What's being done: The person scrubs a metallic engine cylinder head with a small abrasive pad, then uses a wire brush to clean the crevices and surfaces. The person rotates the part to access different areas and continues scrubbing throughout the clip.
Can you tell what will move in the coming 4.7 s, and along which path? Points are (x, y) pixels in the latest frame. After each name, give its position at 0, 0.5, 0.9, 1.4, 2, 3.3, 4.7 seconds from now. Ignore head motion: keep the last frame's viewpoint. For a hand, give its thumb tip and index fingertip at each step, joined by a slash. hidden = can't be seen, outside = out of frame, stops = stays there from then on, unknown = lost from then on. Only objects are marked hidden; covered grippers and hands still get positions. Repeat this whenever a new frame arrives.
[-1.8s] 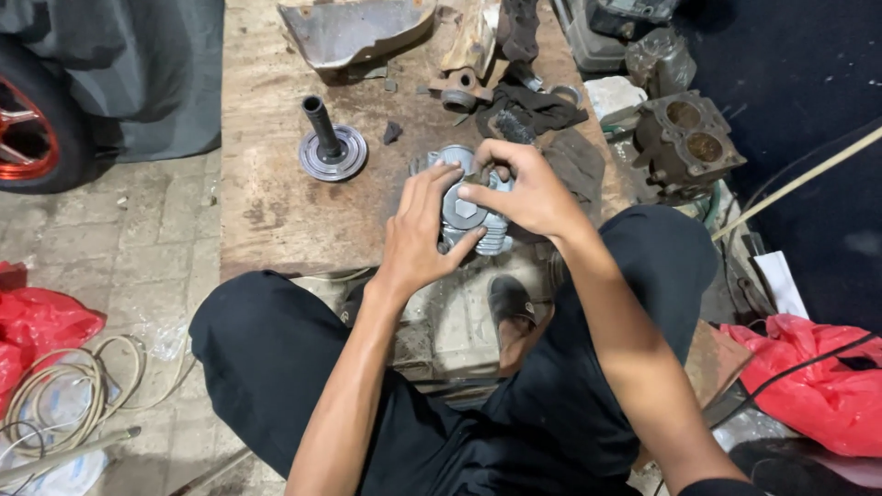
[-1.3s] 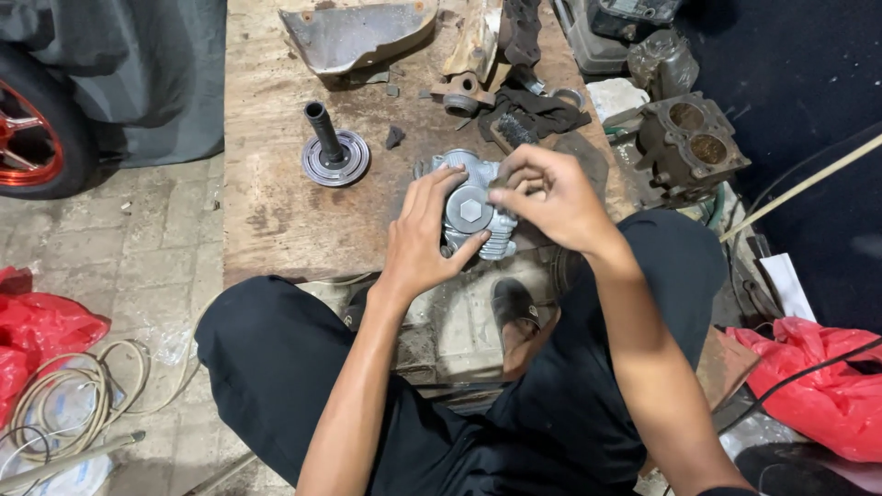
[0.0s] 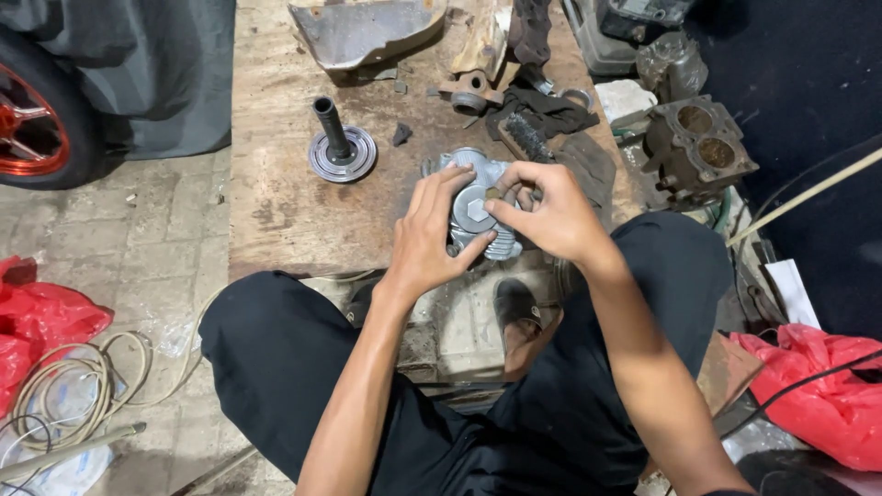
small olive abrasive pad: (492, 194) (481, 188) (478, 187) (490, 194) (484, 189) (477, 188) (505, 154)
left hand: (493, 233)/(475, 176) (492, 233)/(475, 178) (492, 234)/(475, 177) (493, 233)/(475, 177) (494, 234)/(475, 177) (493, 234)/(475, 177) (431, 175)/(452, 180)
right hand: (496, 205)/(500, 198) (485, 204)/(487, 194) (485, 203)/(486, 191) (491, 203)/(494, 193) (486, 200)/(490, 192) (478, 195)/(485, 187) (499, 160)/(497, 163)

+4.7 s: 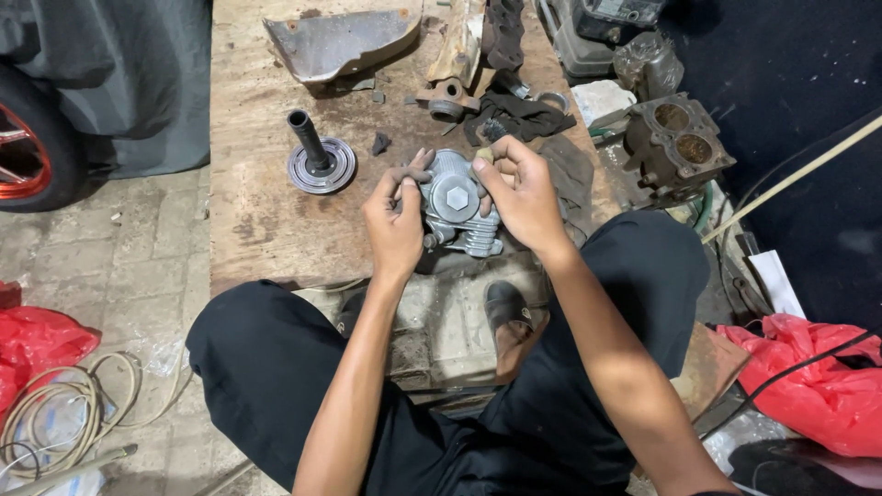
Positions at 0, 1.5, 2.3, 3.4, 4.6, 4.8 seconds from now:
small olive abrasive pad: (484, 156) (470, 185) (464, 183) (462, 185) (475, 185) (473, 185)
left hand: (411, 179)/(433, 183) (436, 182)/(436, 178) stops
right hand: (478, 162)/(477, 164) (467, 199)/(479, 196) (462, 193)/(469, 185) (461, 200)/(469, 193) (470, 197)/(470, 186) (474, 199)/(475, 187)

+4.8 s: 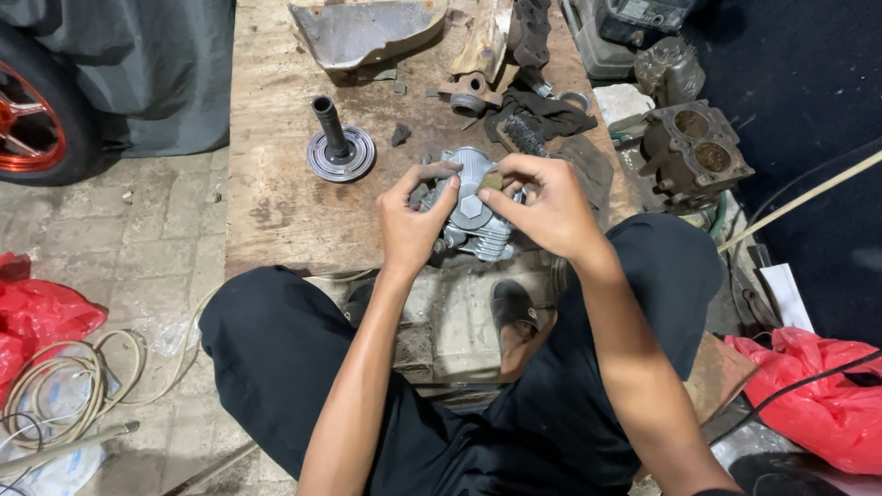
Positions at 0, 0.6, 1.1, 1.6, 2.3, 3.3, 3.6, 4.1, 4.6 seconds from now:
small olive abrasive pad: (492, 180) (480, 181) (487, 182) (483, 182) (480, 181) (489, 166) (485, 181) (474, 182) (478, 187)
right hand: (492, 195)/(493, 183) (477, 192)/(484, 187) (479, 197)/(490, 189) (480, 195)/(489, 189) (477, 194)/(486, 185) (483, 176)/(488, 170) (485, 195)/(488, 185) stops

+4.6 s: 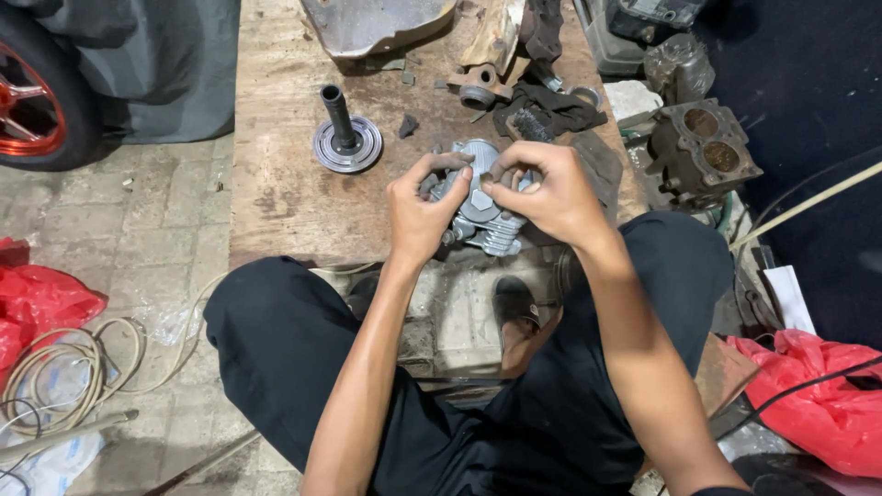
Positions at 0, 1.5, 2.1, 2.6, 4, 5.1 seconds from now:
small olive abrasive pad: (487, 178) (487, 173) (517, 151) (499, 185) (477, 186) (475, 182)
right hand: (491, 190)/(494, 181) (488, 185)/(492, 180) (520, 161)/(521, 162) (498, 197)/(503, 195) (465, 195)/(485, 183) (460, 192)/(479, 179)

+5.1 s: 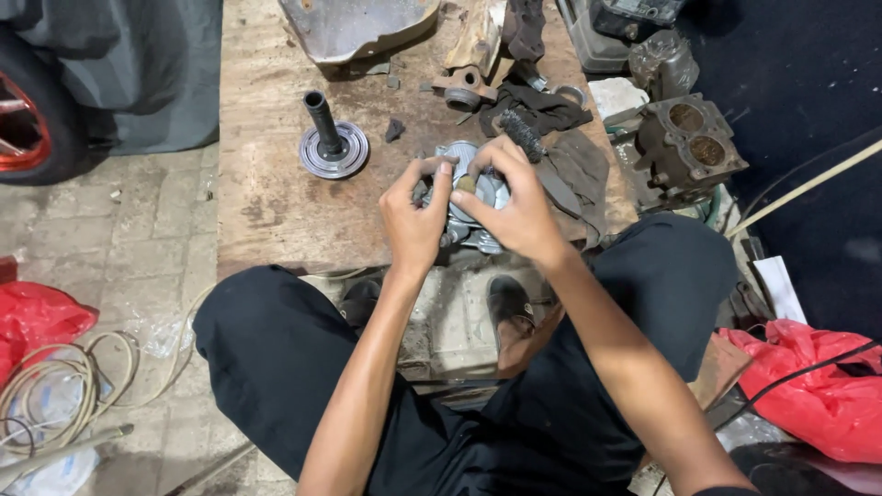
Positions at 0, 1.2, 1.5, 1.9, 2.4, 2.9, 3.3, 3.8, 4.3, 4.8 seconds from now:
small olive abrasive pad: (466, 185) (487, 183) (486, 180) (482, 183) (480, 180) (488, 183) (487, 182) (473, 178) (490, 166) (473, 183)
right hand: (450, 195)/(469, 181) (483, 195)/(489, 185) (491, 189)/(493, 179) (486, 189)/(488, 181) (479, 190)/(485, 180) (490, 195)/(495, 184) (491, 194)/(496, 187) (474, 192)/(485, 185) (488, 181)/(494, 174) (484, 193)/(484, 188)

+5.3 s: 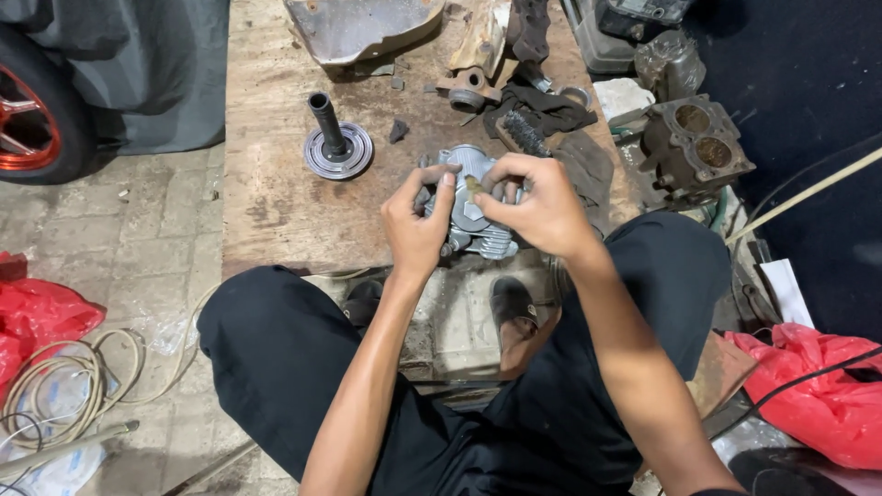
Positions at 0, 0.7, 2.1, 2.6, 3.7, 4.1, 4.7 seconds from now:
left hand: (449, 174)/(455, 181) (449, 175)/(455, 181) (440, 174)/(456, 186) (438, 173)/(454, 185) (439, 171)/(454, 185) (439, 172)/(454, 184) (439, 190)/(446, 148)

